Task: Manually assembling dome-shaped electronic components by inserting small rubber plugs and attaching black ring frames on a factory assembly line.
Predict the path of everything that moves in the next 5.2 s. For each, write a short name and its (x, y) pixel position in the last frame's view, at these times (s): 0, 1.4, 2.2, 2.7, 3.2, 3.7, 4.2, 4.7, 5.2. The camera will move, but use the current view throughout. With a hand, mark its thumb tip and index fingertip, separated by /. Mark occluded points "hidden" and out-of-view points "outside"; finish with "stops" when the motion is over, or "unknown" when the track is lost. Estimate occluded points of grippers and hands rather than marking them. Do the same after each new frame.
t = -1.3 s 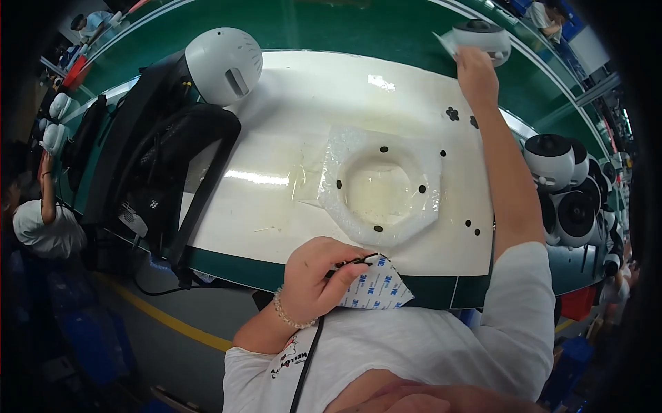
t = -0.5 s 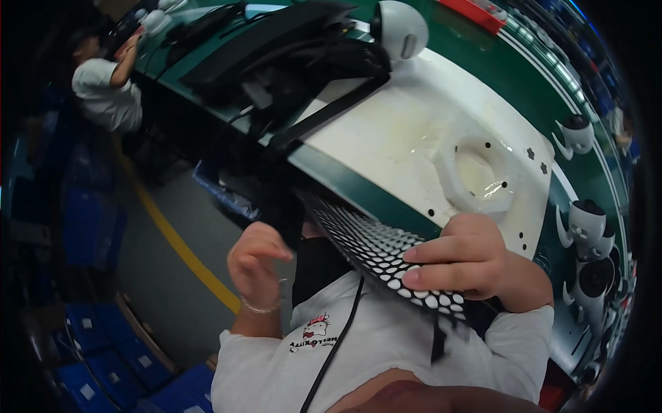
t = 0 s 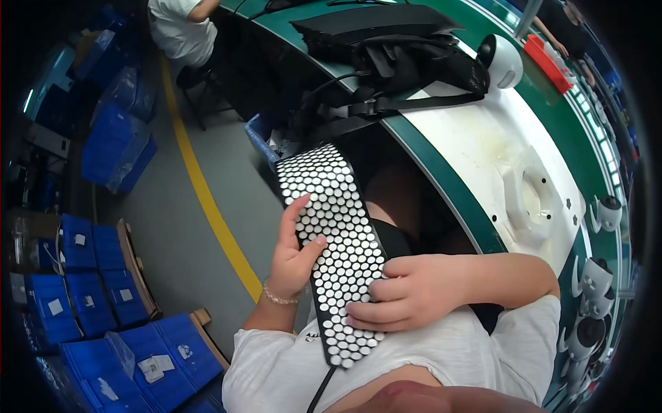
black sheet with white holes: (339, 248) (264, 115) (257, 91) (275, 145) (285, 147) (276, 128) (285, 125) (325, 147) (333, 142)
left hand: (323, 238)/(309, 195) (259, 96)/(249, 84) (264, 152)/(238, 104) (300, 198)/(302, 168) (302, 203)/(320, 184) (301, 204)/(314, 181) (261, 139)/(220, 98) (292, 196)/(275, 130) (300, 168)/(292, 144)
right hand: (386, 310)/(362, 314) (506, 223)/(507, 209) (285, 152)/(271, 124) (307, 197)/(297, 185) (323, 207)/(320, 209) (323, 208)/(321, 212) (327, 184)/(324, 176) (342, 119)/(344, 116) (369, 99)/(371, 75)

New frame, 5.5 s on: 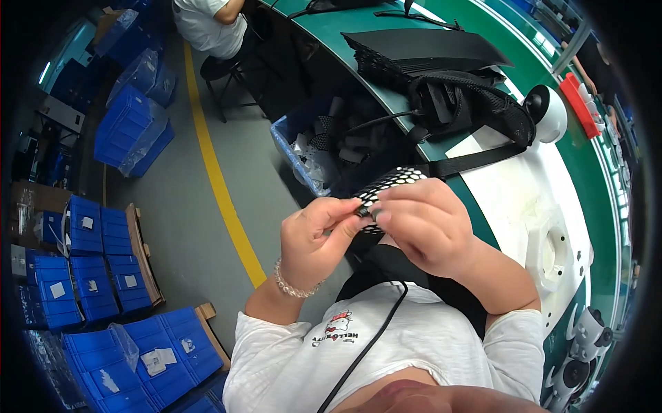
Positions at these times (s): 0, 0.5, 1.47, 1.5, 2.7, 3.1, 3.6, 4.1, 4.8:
black sheet with white holes: (388, 189) (273, 122) hidden hidden hidden hidden hidden hidden hidden
white dome device with black face: (589, 325) (589, 325) (595, 322) (595, 322) (572, 259) (574, 261) stops
left hand: (358, 220)/(356, 203) (241, 116)/(236, 108) (558, 239)/(570, 240) (564, 249)/(575, 250) (541, 281)/(576, 218) (541, 291)/(579, 225) (541, 296)/(581, 234) (539, 293)/(577, 231) (539, 291)/(576, 229)
right hand: (386, 229)/(381, 219) (545, 236)/(597, 218) unknown

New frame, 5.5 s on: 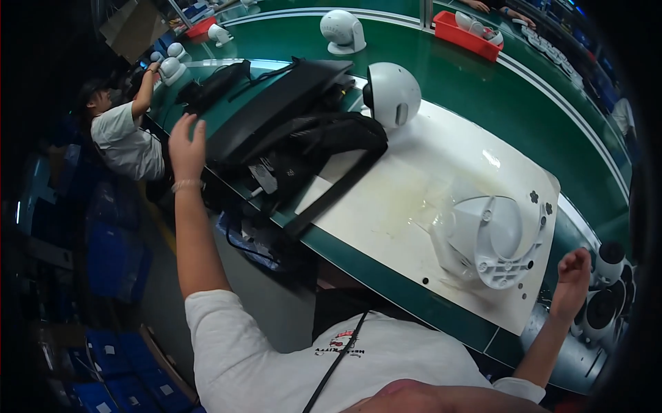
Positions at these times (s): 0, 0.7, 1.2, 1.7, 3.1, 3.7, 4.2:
black sheet of rubber pads: (274, 108) (256, 106) (405, 283) (430, 298) (445, 311) (448, 310) (450, 304)
left hand: (205, 124)/(196, 118) (220, 118)/(211, 123) (420, 325)/(394, 293) (438, 312)/(443, 294) (440, 312)/(454, 304) (438, 313)/(457, 305) (444, 296)/(465, 289)
right hand: (586, 260)/(577, 250) (594, 299)/(597, 286) (446, 351)/(476, 271) (481, 317)/(484, 294) (490, 327)/(504, 317) (474, 345)/(481, 336) (511, 271)/(552, 237)

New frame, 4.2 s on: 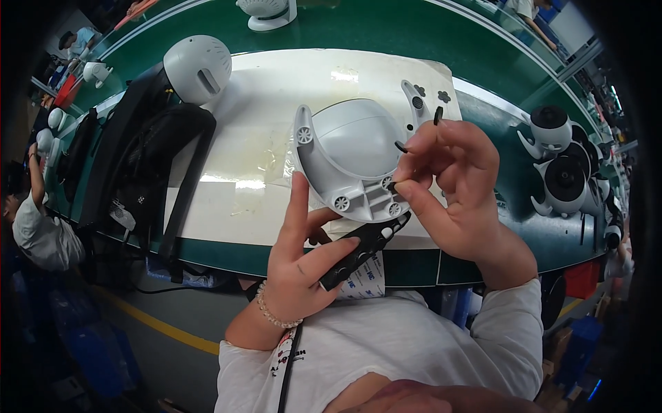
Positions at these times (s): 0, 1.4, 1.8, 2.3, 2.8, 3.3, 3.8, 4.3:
black sheet of rubber pads: (364, 253) (355, 244) (356, 242) (351, 240) (348, 241) (345, 257) (344, 240) (348, 242)
left hand: (341, 252)/(356, 237) (349, 234)/(349, 223) (343, 237)/(352, 223) (347, 233)/(351, 217) (342, 236)/(341, 226) (341, 250)/(342, 241) (339, 233)/(338, 222) (341, 231)/(339, 224)
right hand: (408, 191)/(439, 120) (405, 209)/(408, 195) (357, 201)/(363, 191) (367, 232)/(360, 196) (369, 241)/(363, 198) (370, 260)/(358, 246) (344, 152)/(343, 144) (346, 160)/(333, 122)

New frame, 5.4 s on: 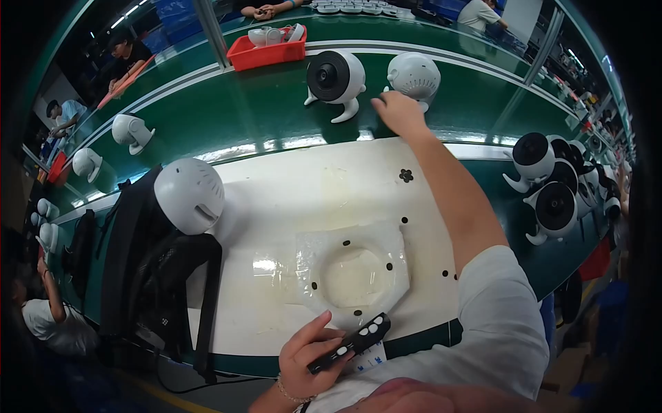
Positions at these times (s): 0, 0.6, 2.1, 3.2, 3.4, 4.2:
white dome device with black face: (335, 78) (335, 78) (335, 78) (335, 78) (335, 78) (407, 82)
black sheet of rubber pads: (352, 344) (340, 352) (332, 354) (339, 351) (343, 349) (348, 355)
white dome device with black face: (414, 78) (391, 164) (325, 281) (352, 279) (363, 282) (372, 282)
white dome device with black face: (534, 155) (534, 155) (515, 117) (553, 119) stops
white dome device with black face: (555, 209) (555, 209) (555, 209) (564, 182) (558, 187) (520, 97)
left hand: (351, 352)/(338, 340) (332, 354)/(314, 344) (313, 357)/(292, 338) (328, 358)/(306, 334) (340, 360)/(318, 337) (342, 364)/(324, 342)
right hand: (370, 110)/(381, 102) (415, 152)/(408, 156) (492, 106)/(515, 115) (549, 177)/(560, 156) (542, 190)/(552, 154) (413, 75)/(431, 60)

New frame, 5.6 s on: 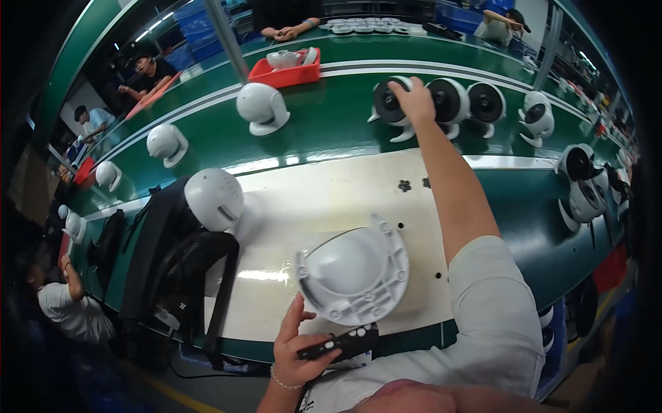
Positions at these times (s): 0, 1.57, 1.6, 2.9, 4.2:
black sheet of rubber pads: (341, 344) (313, 347) (312, 348) (369, 353) (369, 344)
white dome device with black face: (395, 100) (427, 102) stops
white dome device with black face: (576, 162) (542, 189) (536, 188) (528, 200) (528, 200)
left hand: (339, 351)/(325, 337) (307, 352)/(297, 339) (309, 353)/(298, 340) (366, 352)/(352, 349) (362, 349)/(354, 346)
right hand: (390, 84)/(412, 77) (539, 206)/(558, 188) (532, 207)/(552, 188) (410, 333)/(398, 312) (416, 363)/(423, 353)

